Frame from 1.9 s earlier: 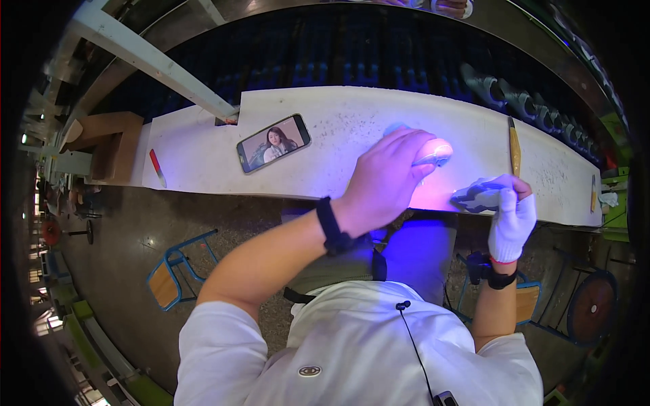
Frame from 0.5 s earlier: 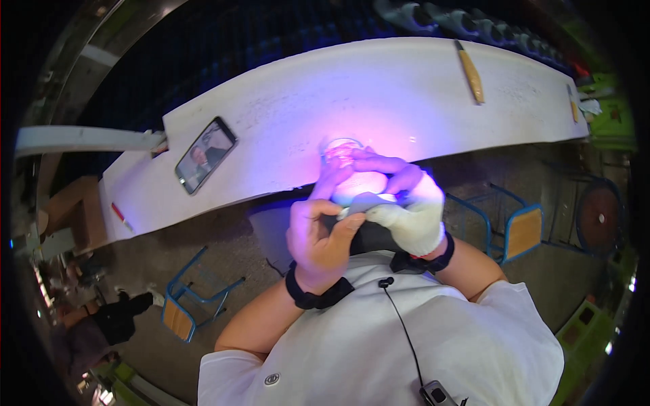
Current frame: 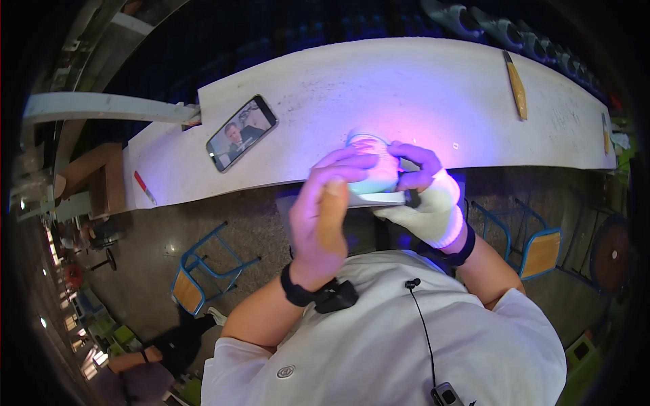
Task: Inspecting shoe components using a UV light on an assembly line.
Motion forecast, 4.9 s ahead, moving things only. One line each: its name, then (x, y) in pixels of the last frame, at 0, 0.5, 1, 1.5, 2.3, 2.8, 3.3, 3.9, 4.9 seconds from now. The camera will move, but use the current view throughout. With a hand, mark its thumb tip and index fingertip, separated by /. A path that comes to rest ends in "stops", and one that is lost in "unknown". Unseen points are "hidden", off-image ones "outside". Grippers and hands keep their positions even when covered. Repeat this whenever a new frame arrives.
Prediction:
light blue shoe upper on a last: (372, 168) (345, 179) (361, 170) (425, 168) (448, 145) (383, 121) (369, 99) (414, 155) hidden
white and grey shoe sole: (374, 199) (348, 205) (363, 201) (425, 197) (447, 161) (414, 147) (398, 112) (429, 180) hidden
left hand: (350, 185)/(368, 174) (350, 222)/(338, 188) (359, 203)/(354, 159) (415, 202)/(402, 185) (431, 175)/(431, 139) (392, 156)/(375, 106) (387, 130)/(362, 101) (401, 212)/(409, 137) (293, 203)/(272, 171)
right hand: (375, 208)/(401, 182) (362, 202)/(376, 176) (366, 200)/(383, 177) (417, 214)/(432, 168) (470, 157)/(468, 142) (394, 101)/(386, 88) (371, 56)/(361, 69) (428, 181)/(418, 112) unknown

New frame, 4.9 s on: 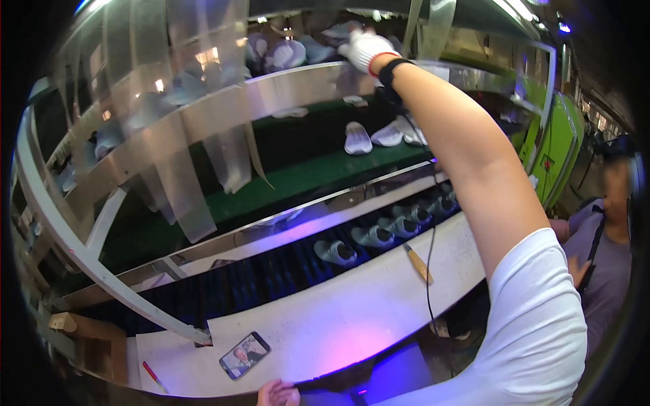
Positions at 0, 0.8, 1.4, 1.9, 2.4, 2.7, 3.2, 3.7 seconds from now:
light blue shoe upper on a last: (336, 253) (324, 256) (318, 334) (342, 336) (346, 345) (348, 353) (336, 349) (323, 363)
white and grey shoe sole: (357, 139) (338, 146) (379, 226) (393, 333) (355, 357) (358, 367) (341, 367) (328, 381)
left hand: (293, 393)/(275, 377) (331, 261)/(336, 257) (311, 362)/(321, 347) (357, 340)/(343, 323) (353, 370)/(344, 363) (360, 377)/(339, 374) (315, 371)/(324, 364) (328, 392)/(317, 378)
right hand: (347, 38)/(351, 26) (343, 158)/(346, 153) (421, 241)/(412, 226) (412, 327)/(407, 323) (360, 357)/(364, 349) (357, 372)/(367, 361) (345, 380)/(355, 363) (336, 382)/(342, 363)

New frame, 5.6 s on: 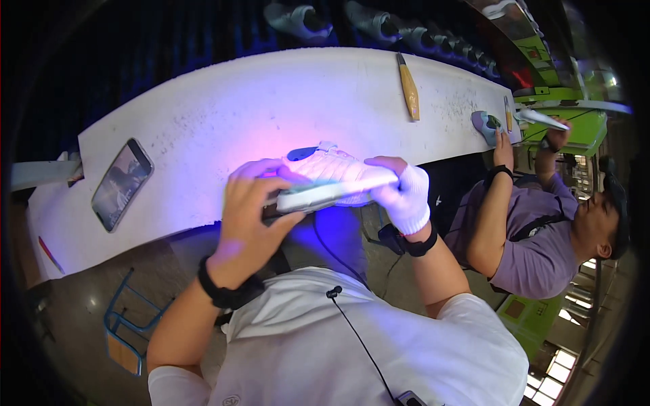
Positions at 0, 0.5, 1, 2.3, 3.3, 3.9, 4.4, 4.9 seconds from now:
light blue shoe upper on a last: (327, 170) (264, 161) (282, 121) (272, 206) hidden hidden hidden hidden
white and grey shoe sole: (335, 192) (303, 179) (309, 134) (293, 225) hidden hidden hidden hidden
light blue shoe upper on a last: (300, 20) (300, 20) (300, 20) (300, 20) (300, 20) (300, 20) (240, 36) (275, 183)
left hand: (295, 215)/(285, 187) (296, 197)/(263, 142) (309, 153)/(265, 110) (273, 227)/(256, 205) (229, 186)/(225, 164) (256, 108)/(251, 82) (228, 41)/(244, 33) (260, 191)/(246, 131)
right hand: (373, 177)/(369, 170) (277, 145)/(271, 126) (288, 76)/(277, 89) (283, 238)/(295, 172) unknown

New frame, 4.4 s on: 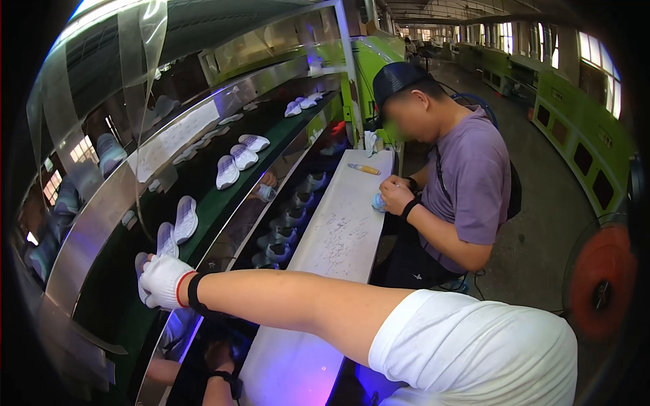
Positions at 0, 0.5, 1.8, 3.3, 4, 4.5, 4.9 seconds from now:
light blue shoe upper on a last: (223, 350) (296, 403) outside outside (301, 401) (308, 400) (313, 392)
white and grey shoe sole: (144, 269) (152, 305) outside outside (316, 403) outside (325, 397)
left hand: (223, 354)/(224, 343) outside/(272, 393) outside outside outside/(319, 401) (344, 401)/outside (340, 394)/(321, 398)
right hand: (155, 302)/(156, 290) (170, 338)/(169, 328) outside/(315, 400) outside outside/(310, 391) outside/(320, 398) (341, 391)/(330, 379)

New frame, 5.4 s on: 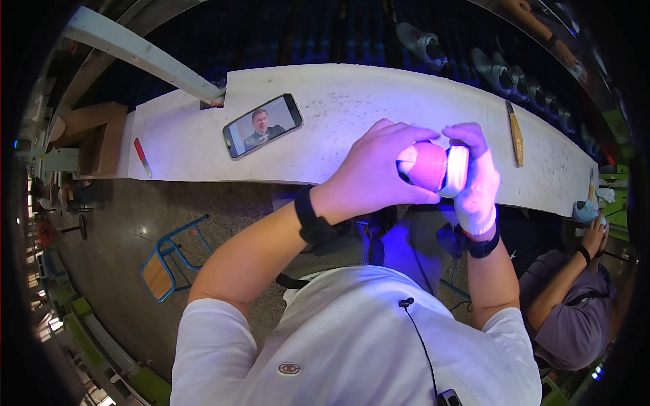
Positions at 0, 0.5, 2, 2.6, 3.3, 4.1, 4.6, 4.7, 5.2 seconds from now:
light blue shoe upper on a last: (425, 165) (398, 134) hidden hidden hidden hidden hidden hidden hidden
white and grey shoe sole: (456, 171) (422, 144) hidden hidden hidden hidden hidden hidden hidden
light blue shoe upper on a last: (421, 46) (421, 46) (421, 46) (399, 31) (414, 66) (412, 142) (430, 143) (433, 166) (430, 178)
white and grey shoe sole: hidden hidden outside outside outside (544, 307) (486, 188) (481, 185) (430, 203)
left hand: (430, 200)/(437, 144) (410, 164)/(401, 134) (359, 242)/(350, 197) (411, 51)/(392, 36) (406, 74)/(403, 63) (419, 164)/(401, 146) (432, 158)/(422, 135) (436, 175)/(431, 144) (416, 203)/(420, 184)
right hand: (444, 168)/(445, 134) (418, 99)/(405, 105) unknown

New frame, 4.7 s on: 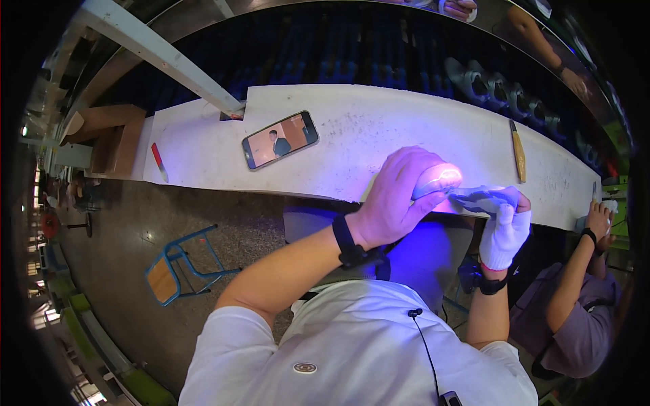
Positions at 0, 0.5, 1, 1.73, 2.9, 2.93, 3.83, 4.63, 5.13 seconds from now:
light blue shoe upper on a last: (437, 180) (442, 190) (438, 201) (436, 211) (360, 200) (360, 200) (424, 204) (449, 195) (419, 182)
white and grey shoe sole: (482, 199) (434, 217) (408, 229) (390, 242) (343, 234) (344, 235) (433, 246) (442, 241) (453, 204)
left hand: (439, 189)/(434, 161) (421, 215)/(425, 197) (410, 237)/(393, 217) (405, 239)/(395, 213) (358, 230)/(341, 183) (359, 229)/(339, 184) (425, 244)/(412, 223) (432, 235)/(429, 215) (424, 209)/(435, 163)
right hand: (507, 205)/(507, 192) (452, 221)/(454, 210) (423, 231)/(438, 227) (405, 248)/(431, 234) (360, 232)/(374, 215) (360, 232)/(373, 216) (411, 259)/(434, 216) (450, 241)/(463, 225) (491, 199)/(470, 195)

